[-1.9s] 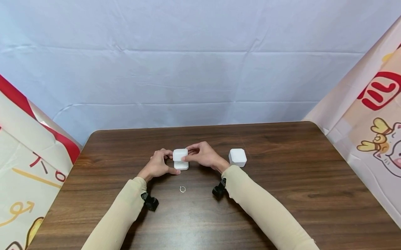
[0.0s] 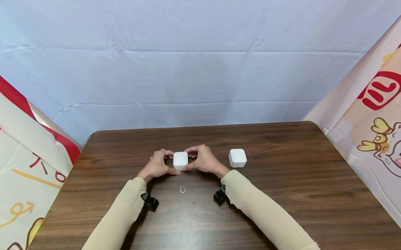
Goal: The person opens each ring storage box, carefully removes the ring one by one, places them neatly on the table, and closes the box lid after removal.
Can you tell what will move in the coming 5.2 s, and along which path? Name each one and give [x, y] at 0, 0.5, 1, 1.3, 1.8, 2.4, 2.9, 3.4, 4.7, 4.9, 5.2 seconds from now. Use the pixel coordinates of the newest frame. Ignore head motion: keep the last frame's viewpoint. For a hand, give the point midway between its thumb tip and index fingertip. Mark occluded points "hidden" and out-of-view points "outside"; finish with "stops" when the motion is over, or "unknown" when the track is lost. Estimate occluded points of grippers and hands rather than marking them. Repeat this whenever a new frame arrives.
left hand: [184, 165] [183, 165] [183, 163] [181, 164] [182, 157] [204, 156] [222, 158] [231, 159] [238, 156] stops
right hand: [188, 161] [188, 161] [195, 159] [201, 159] [217, 154] [245, 154] [252, 159] [250, 160] [243, 160] stops

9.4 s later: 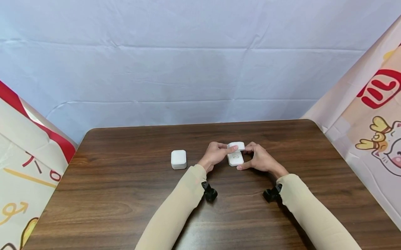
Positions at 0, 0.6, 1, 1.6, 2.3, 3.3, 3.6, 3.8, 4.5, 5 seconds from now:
left hand: [237, 146] [237, 146] [238, 146] [233, 154] [238, 159] [240, 158] stops

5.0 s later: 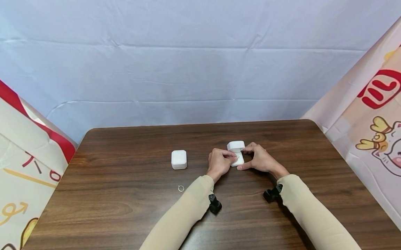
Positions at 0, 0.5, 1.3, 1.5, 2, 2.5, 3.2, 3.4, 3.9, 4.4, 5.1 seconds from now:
small silver ring: [237, 157] [238, 157] [238, 158] [239, 160] [240, 168] [242, 180] [241, 185] [240, 186] stops
left hand: [241, 158] [241, 157] [243, 158] [243, 159] [244, 169] [247, 181] [245, 186] [244, 186] [244, 187] [240, 173] [233, 145]

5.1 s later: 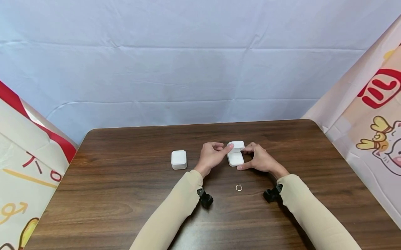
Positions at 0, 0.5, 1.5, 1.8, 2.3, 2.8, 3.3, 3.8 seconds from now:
left hand: [233, 145] [236, 144] [238, 146] [238, 147] [239, 149] [240, 152] [239, 154] [239, 156]

